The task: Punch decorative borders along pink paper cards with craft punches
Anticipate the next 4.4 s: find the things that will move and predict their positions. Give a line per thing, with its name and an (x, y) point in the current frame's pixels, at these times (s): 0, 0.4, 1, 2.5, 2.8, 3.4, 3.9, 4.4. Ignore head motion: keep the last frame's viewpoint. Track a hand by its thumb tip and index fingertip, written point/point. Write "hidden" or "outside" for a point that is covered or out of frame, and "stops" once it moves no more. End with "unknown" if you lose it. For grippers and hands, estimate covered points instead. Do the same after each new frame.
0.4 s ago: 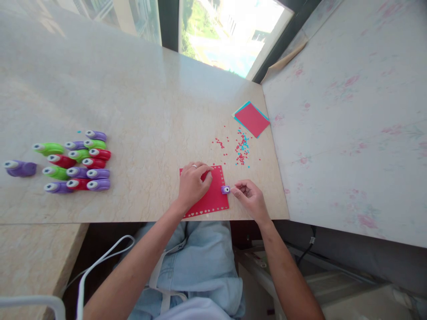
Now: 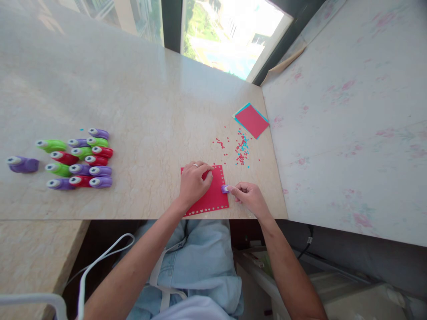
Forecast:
purple craft punch: (225, 189) (226, 189) (225, 190) (225, 190) (227, 190) (247, 192) (241, 187) (236, 188)
left hand: (210, 172)/(214, 172) (210, 172)/(214, 172) (210, 173)/(214, 172) (209, 174)/(213, 173) (208, 174)/(213, 174) (208, 172)/(212, 172) (216, 177)/(219, 176) (225, 205)/(220, 189)
right hand: (228, 187)/(235, 198) (227, 186)/(235, 197) (229, 185)/(238, 196) (228, 190)/(229, 187) (224, 193)/(224, 187) (246, 194)/(244, 188) (237, 188)/(237, 181) (233, 191)/(235, 181)

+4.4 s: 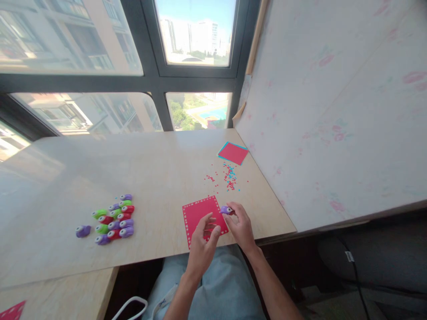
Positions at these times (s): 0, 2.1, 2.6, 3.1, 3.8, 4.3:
purple craft punch: (227, 211) (59, 270) (55, 276) stops
pink card with punched border: (204, 220) (204, 220) (204, 220) (204, 220) (201, 226) (204, 232)
left hand: (217, 226)/(213, 215) (69, 265)/(60, 262) (64, 270)/(47, 266) (99, 258)/(90, 251) (189, 229)/(189, 214) (204, 246)/(194, 227)

